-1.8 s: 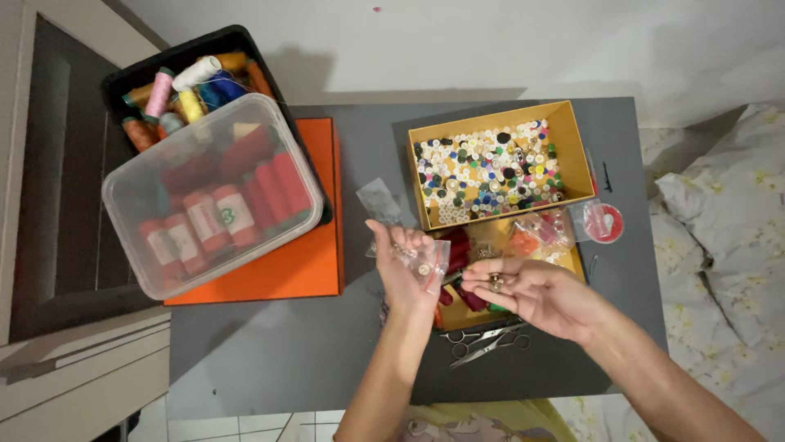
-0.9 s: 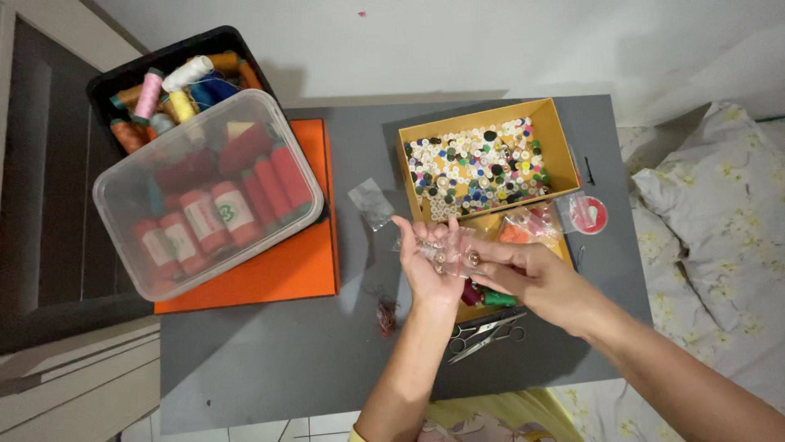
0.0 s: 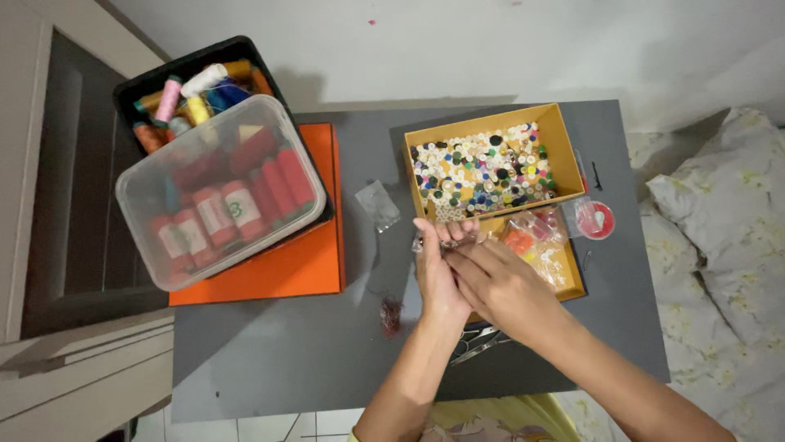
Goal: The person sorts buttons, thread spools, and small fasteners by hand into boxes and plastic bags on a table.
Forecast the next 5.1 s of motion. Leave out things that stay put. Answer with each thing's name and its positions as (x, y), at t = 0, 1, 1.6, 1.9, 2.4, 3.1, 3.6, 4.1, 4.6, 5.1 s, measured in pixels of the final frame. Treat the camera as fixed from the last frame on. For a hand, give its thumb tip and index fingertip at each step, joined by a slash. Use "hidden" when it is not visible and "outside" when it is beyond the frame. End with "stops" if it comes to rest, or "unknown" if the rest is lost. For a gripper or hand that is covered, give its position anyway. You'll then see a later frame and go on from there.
clear plastic bag of metal buttons: (458, 260) (462, 267) (434, 345) (488, 339) (526, 310) (536, 295) (530, 289) (543, 288) (542, 265) (548, 263)
left hand: (413, 225)/(443, 243) (433, 237)/(451, 213) (397, 319)/(416, 300) (464, 320)/(476, 302) (509, 292)/(515, 279) (510, 256)/(515, 248) (502, 255)/(510, 247) (519, 265)/(522, 256) (527, 253)/(529, 244) (480, 236)/(485, 230)
right hand: (461, 282)/(450, 256) (491, 267)/(487, 265) (469, 333)/(466, 324) (527, 320)/(519, 316) (560, 293)/(552, 290) (566, 277)/(561, 274) (556, 288)/(548, 298) (573, 272)/(565, 267) (582, 232)/(588, 206) (523, 161)/(515, 151)

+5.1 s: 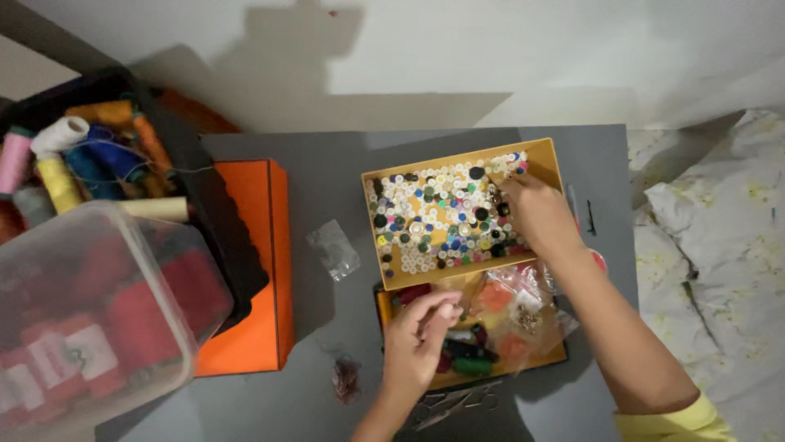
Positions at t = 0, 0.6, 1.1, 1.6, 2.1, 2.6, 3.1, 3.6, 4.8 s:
few small gold buttons: hidden (518, 195) (513, 203) (509, 211) (504, 219) (499, 234) (493, 252) (485, 274) (444, 256)
left hand: (448, 308)/(456, 296) (427, 297)/(438, 284) (383, 291)/(396, 278) (386, 297)/(399, 283) (396, 298)/(410, 286) (395, 303)/(410, 292) (408, 302)/(424, 289) (436, 236)/(494, 230) (411, 215)/(464, 206)
right hand: (512, 199)/(504, 185) (528, 192)/(515, 181) (525, 211)/(516, 201) (497, 217)/(496, 205) (513, 214)/(501, 209) (541, 200)/(528, 190) (526, 196)/(526, 188) (492, 279)/(467, 262) (512, 211)/(500, 200)

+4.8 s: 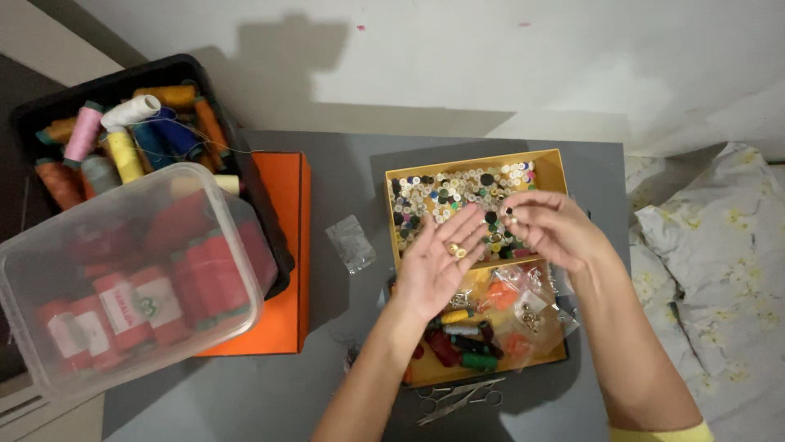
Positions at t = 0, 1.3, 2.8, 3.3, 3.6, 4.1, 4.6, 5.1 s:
left hand: (426, 212)/(474, 205) (540, 336)/(532, 328) (554, 322)/(550, 319) (557, 320)/(555, 317) (549, 315)/(544, 312) (549, 314)/(543, 313) (534, 314)/(532, 308) (536, 318)/(532, 314)
right hand: (517, 212)/(506, 202) (603, 329)/(594, 324) (560, 319)/(557, 313) (570, 315)/(569, 308) (584, 319)/(564, 313) (574, 321)/(555, 305) (539, 218)/(531, 207) (551, 222)/(537, 209)

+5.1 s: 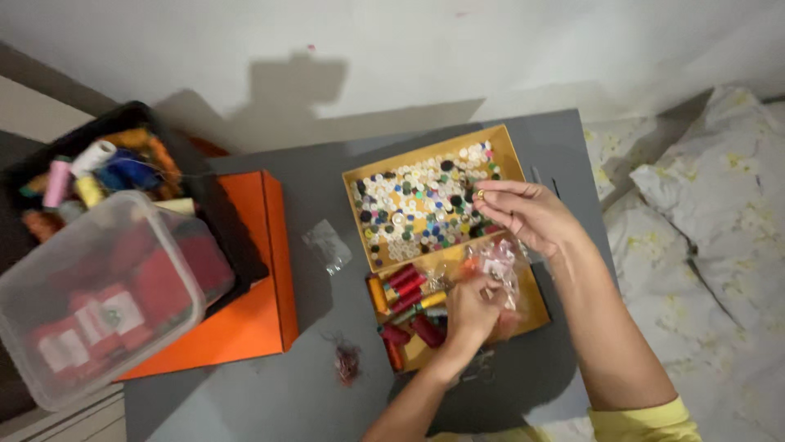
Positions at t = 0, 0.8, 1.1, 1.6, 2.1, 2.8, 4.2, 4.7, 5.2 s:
small clear zip bag: (328, 246) (328, 246) (328, 246) (328, 246) (328, 246) (328, 246) (327, 253) (331, 285) (364, 299)
round gold buttons: (480, 194) hidden hidden hidden hidden hidden hidden (518, 317) (542, 302)
left hand: (503, 292)/(501, 288) (507, 289)/(505, 287) (517, 290)/(511, 292) (515, 292)/(512, 270) (510, 282)/(510, 281) (508, 268)/(509, 268) (325, 260)/(317, 255) (337, 303)/(315, 272) (358, 302)/(355, 300)
right hand: (494, 197)/(482, 187) (519, 291)/(520, 276) (525, 292)/(532, 278) (552, 320)/(548, 306) (551, 322)/(552, 303) (538, 302)/(538, 288) (488, 348)/(473, 339) (538, 296)/(504, 295) (562, 297)/(529, 285)

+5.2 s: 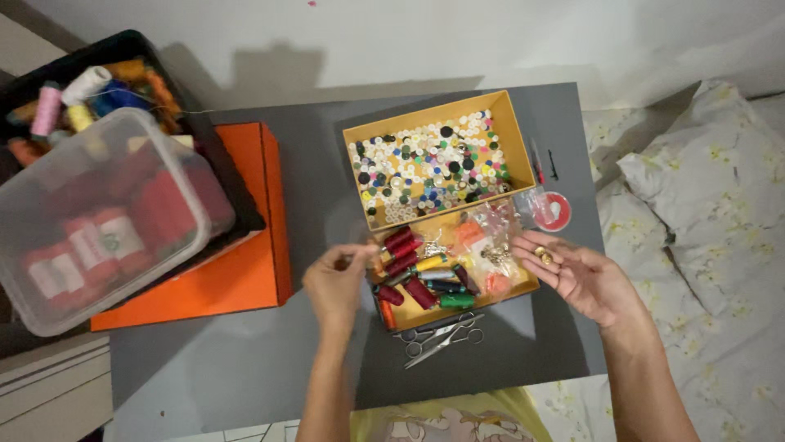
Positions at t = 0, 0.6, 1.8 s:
clear plastic bag of metal buttons: (494, 250) (494, 250) (477, 270)
small clear zip bag: (372, 249) (347, 230) (361, 228)
left hand: (368, 249)/(364, 248) (365, 237)/(340, 218) (486, 279)/(480, 276)
right hand: (562, 250)/(530, 241) (517, 243)/(525, 237) (492, 294)/(495, 283)

